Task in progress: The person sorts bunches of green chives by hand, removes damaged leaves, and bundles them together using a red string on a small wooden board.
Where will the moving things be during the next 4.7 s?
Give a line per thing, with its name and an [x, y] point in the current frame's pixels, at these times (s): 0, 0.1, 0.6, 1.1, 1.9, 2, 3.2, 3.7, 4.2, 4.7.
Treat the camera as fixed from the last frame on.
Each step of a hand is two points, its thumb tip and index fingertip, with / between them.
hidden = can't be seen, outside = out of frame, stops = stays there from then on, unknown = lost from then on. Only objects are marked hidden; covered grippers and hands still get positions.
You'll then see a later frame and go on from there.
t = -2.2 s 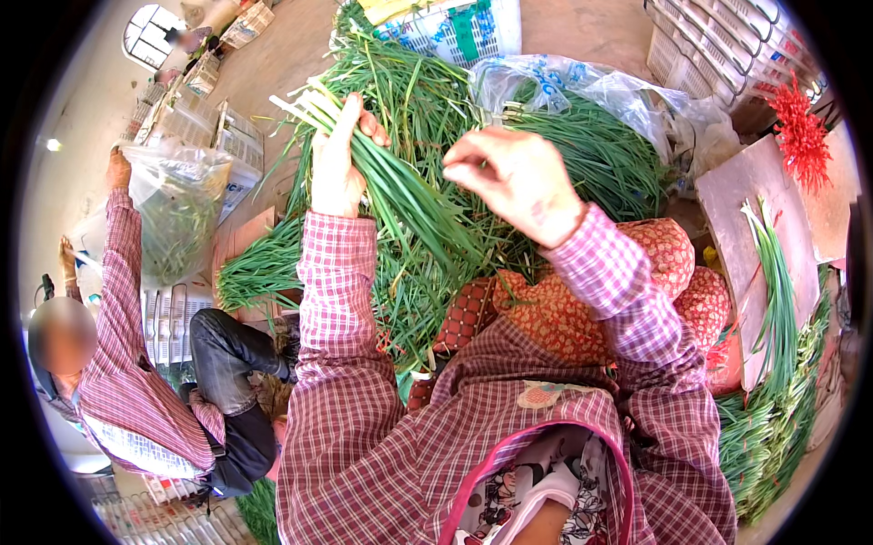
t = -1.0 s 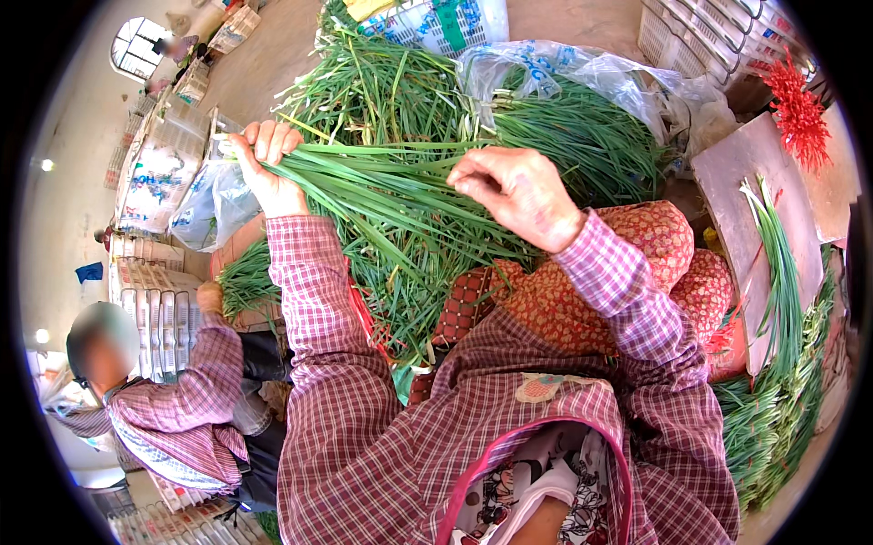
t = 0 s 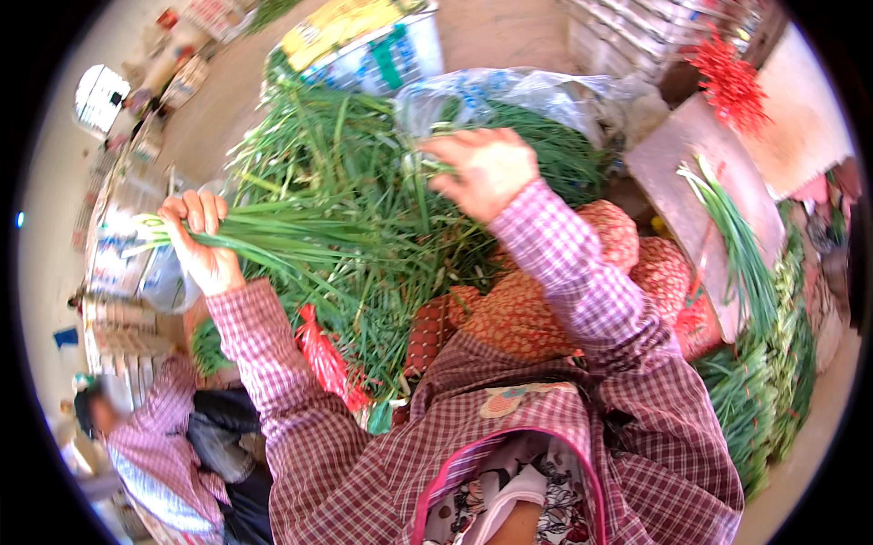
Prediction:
small bunch of green chives: [266, 234] [289, 210] [673, 99] [727, 214] [737, 227] stops
large bunch of green chives: hidden hidden hidden hidden [493, 169] [493, 169] [515, 137] [485, 143] [351, 139] [326, 179]
left hand: [158, 211]/[183, 221] [194, 172]/[221, 192] [309, 33]/[338, 28] [399, 161]/[403, 161] [443, 162]/[436, 153] [441, 147]/[435, 140] [504, 174]/[475, 147] [469, 122]/[465, 115] [266, 82]/[275, 63] [228, 197]/[280, 130]
right hand: [433, 182]/[429, 143] [380, 233]/[360, 124] [682, 112]/[687, 86] [730, 233]/[748, 191] [454, 195]/[446, 149] [453, 196]/[446, 151] [508, 156]/[508, 129] [505, 182]/[512, 127] [491, 113]/[495, 37] [369, 209]/[378, 136]

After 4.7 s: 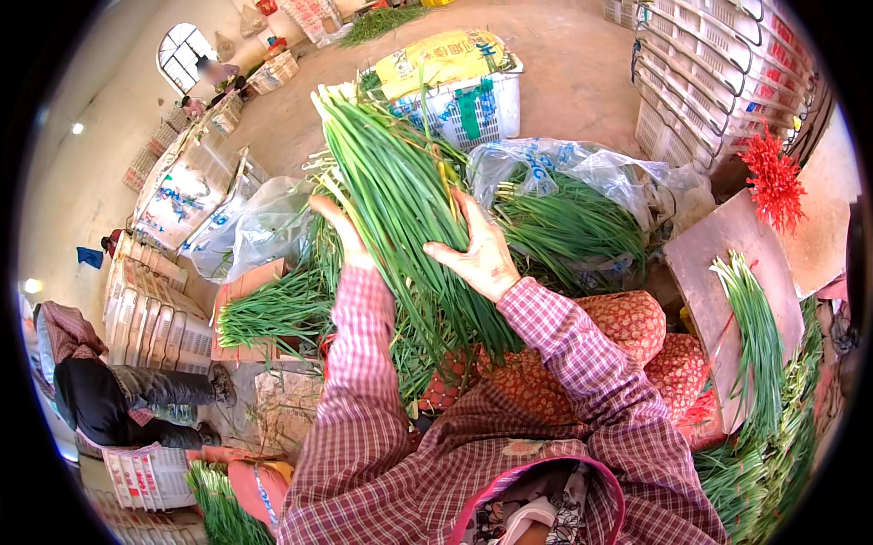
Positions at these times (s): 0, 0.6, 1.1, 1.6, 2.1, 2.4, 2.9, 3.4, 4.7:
large bunch of green chives: [402, 211] [387, 241] [375, 228] [373, 237] [389, 238] [380, 247] [383, 245] [367, 246] [377, 269]
left hand: [309, 200]/[369, 155] [392, 235]/[396, 221] [391, 229]/[401, 217] [380, 232]/[375, 216] [411, 252]/[408, 230] [399, 260]/[404, 253] [406, 260]/[401, 240] [386, 265]/[387, 247] [390, 293]/[387, 275]
right hand: [432, 247]/[454, 186] [453, 244]/[460, 234] [412, 270]/[427, 248] [424, 239]/[432, 233] [423, 234]/[427, 221] [465, 186]/[466, 181] [412, 242]/[426, 236] [446, 237]/[454, 229] [505, 177]/[510, 180]

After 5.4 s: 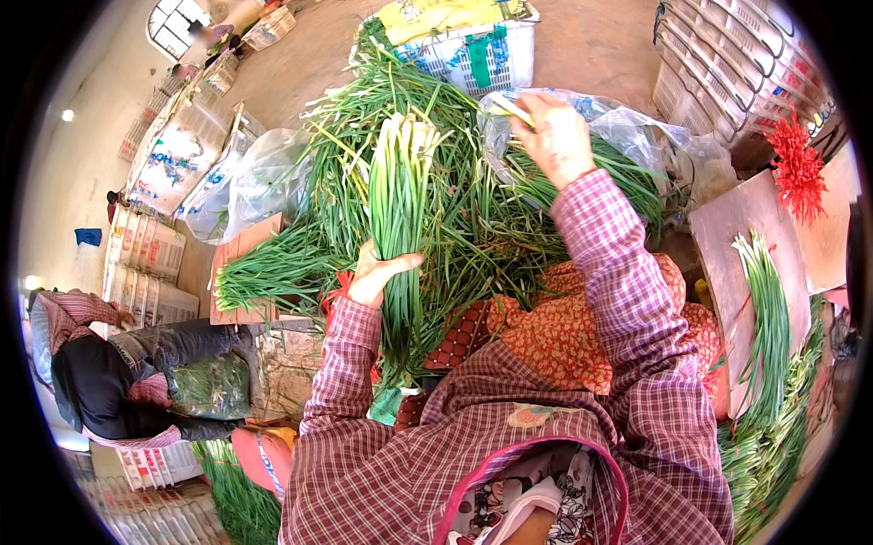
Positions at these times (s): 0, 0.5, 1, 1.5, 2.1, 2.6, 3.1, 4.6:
large bunch of green chives: [397, 229] [425, 224] [437, 233] [420, 231] [443, 232] [433, 233] [430, 232] [412, 227]
handful of trimmed green chives: [539, 131] [471, 151] [523, 133] [526, 151] [489, 178] [496, 183] [498, 173] [502, 155]
left hand: [417, 259]/[412, 237] [446, 257]/[432, 223] [447, 266]/[439, 238] [437, 261]/[424, 234] [446, 269]/[443, 232] [448, 262]/[455, 242] [446, 258]/[442, 230] [429, 255]/[421, 231]
right hand: [513, 119]/[519, 108] [443, 148]/[458, 134] [499, 131]/[507, 117] [482, 145]/[507, 137] [452, 177]/[468, 155] [459, 170]/[460, 158] [456, 161]/[457, 152] [476, 145]/[476, 131]

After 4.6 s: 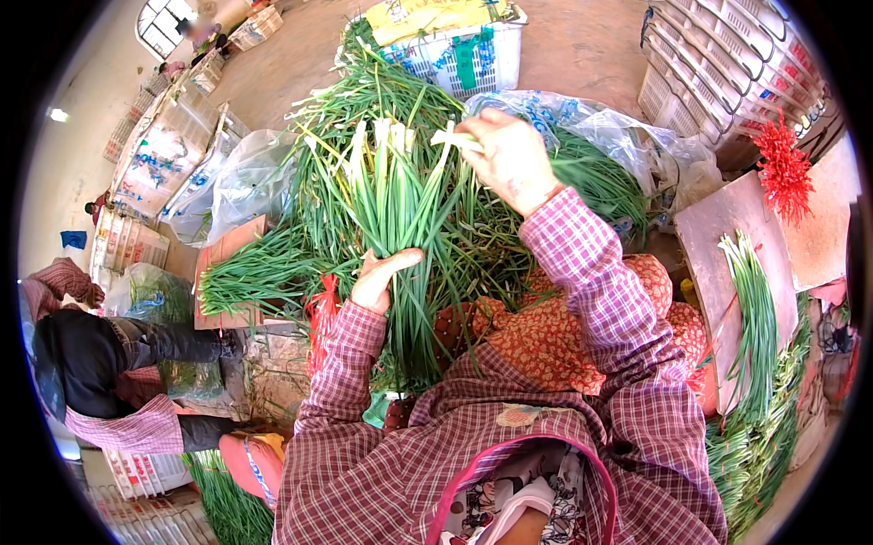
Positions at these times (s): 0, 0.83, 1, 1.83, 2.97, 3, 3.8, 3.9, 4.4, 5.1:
large bunch of green chives: [398, 229] [381, 229] [390, 225] [382, 239] [395, 227] [395, 227] [392, 228] [389, 228] [374, 242] [380, 235]
handful of trimmed green chives: [491, 157] [548, 163] [552, 148] [559, 138] [479, 200] [479, 201] [472, 205] [472, 205] [513, 166] [528, 189]
left hand: [416, 258]/[407, 233] [397, 251]/[387, 230] [405, 249]/[396, 226] [396, 260]/[395, 247] [398, 247]/[412, 230] [398, 246]/[413, 230] [400, 245]/[411, 228] [398, 246]/[410, 230] [380, 261]/[390, 247] [376, 248]/[397, 245]
right hand: [465, 147]/[465, 132] [602, 57]/[590, 53] [502, 99]/[512, 84] [521, 107]/[523, 100] [421, 191]/[433, 174] [424, 190]/[435, 171] [420, 189]/[430, 175] [419, 188]/[427, 176] [476, 141]/[482, 129] [517, 95]/[515, 100]

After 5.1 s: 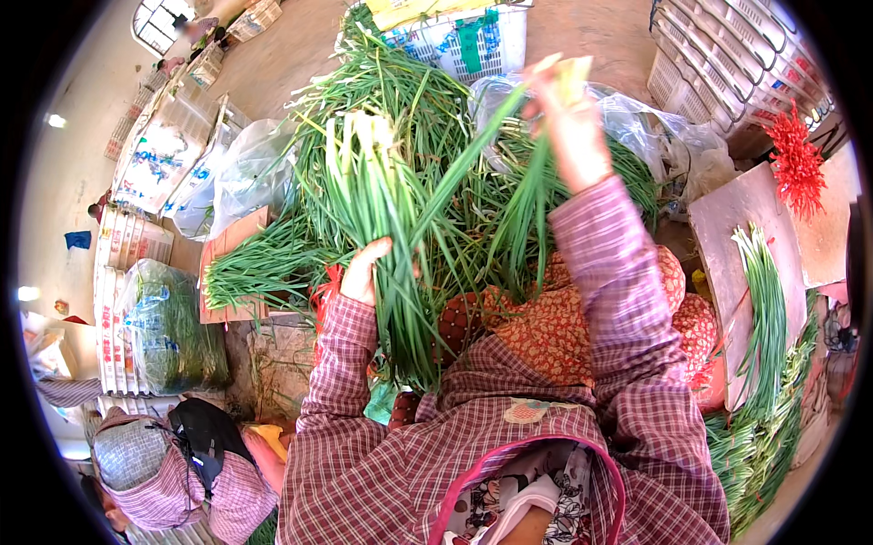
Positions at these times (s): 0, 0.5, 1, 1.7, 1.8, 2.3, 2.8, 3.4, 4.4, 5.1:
large bunch of green chives: [386, 223] [395, 218] [383, 226] [375, 214] [372, 211] [408, 203] [407, 195] [404, 194] [351, 207] [375, 192]
handful of trimmed green chives: [539, 177] [496, 208] [549, 135] [566, 153] [598, 136] [481, 190] [490, 179] [500, 195] [496, 197] [544, 155]
left hand: [382, 237]/[404, 234] [391, 239]/[422, 229] [375, 237]/[400, 241] [387, 227]/[396, 201] [384, 224]/[390, 203] [436, 221]/[426, 197] [416, 214]/[424, 206] [413, 209]/[411, 192] [346, 198]/[353, 201] [384, 201]/[387, 190]
right hand: [527, 78]/[525, 83] [420, 163]/[431, 142] [513, 99]/[521, 81] [644, 44]/[620, 37] [697, 51]/[682, 46] [410, 139]/[449, 124] [458, 123]/[465, 109] [445, 147]/[450, 129] [468, 179]/[469, 160] [489, 91]/[487, 85]

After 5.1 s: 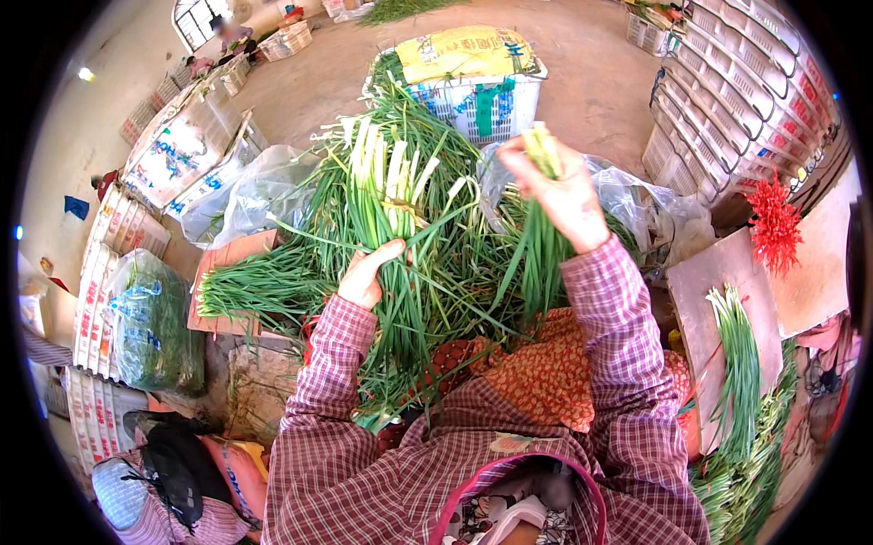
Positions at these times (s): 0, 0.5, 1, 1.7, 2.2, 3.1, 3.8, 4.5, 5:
large bunch of green chives: [389, 234] [408, 239] [399, 229] [400, 225] [419, 216] [412, 222] [386, 215] [423, 236] [412, 236]
handful of trimmed green chives: [546, 218] [518, 233] [580, 186] [517, 242] [513, 244] [523, 251] [516, 268] [519, 241] [513, 257]
left hand: [396, 243]/[399, 234] [419, 255]/[419, 239] [417, 239]/[423, 222] [414, 218]/[413, 207] [446, 220]/[440, 203] [438, 230]/[431, 216] [404, 201]/[404, 200] [450, 249]/[441, 234] [439, 247]/[432, 235]
right hand: [507, 159]/[505, 153] [453, 172]/[452, 171] [578, 109]/[573, 110] [480, 169]/[481, 170] [463, 175]/[466, 178] [487, 183]/[488, 182] [474, 205]/[470, 208] [518, 153]/[513, 153] [480, 187]/[481, 182]

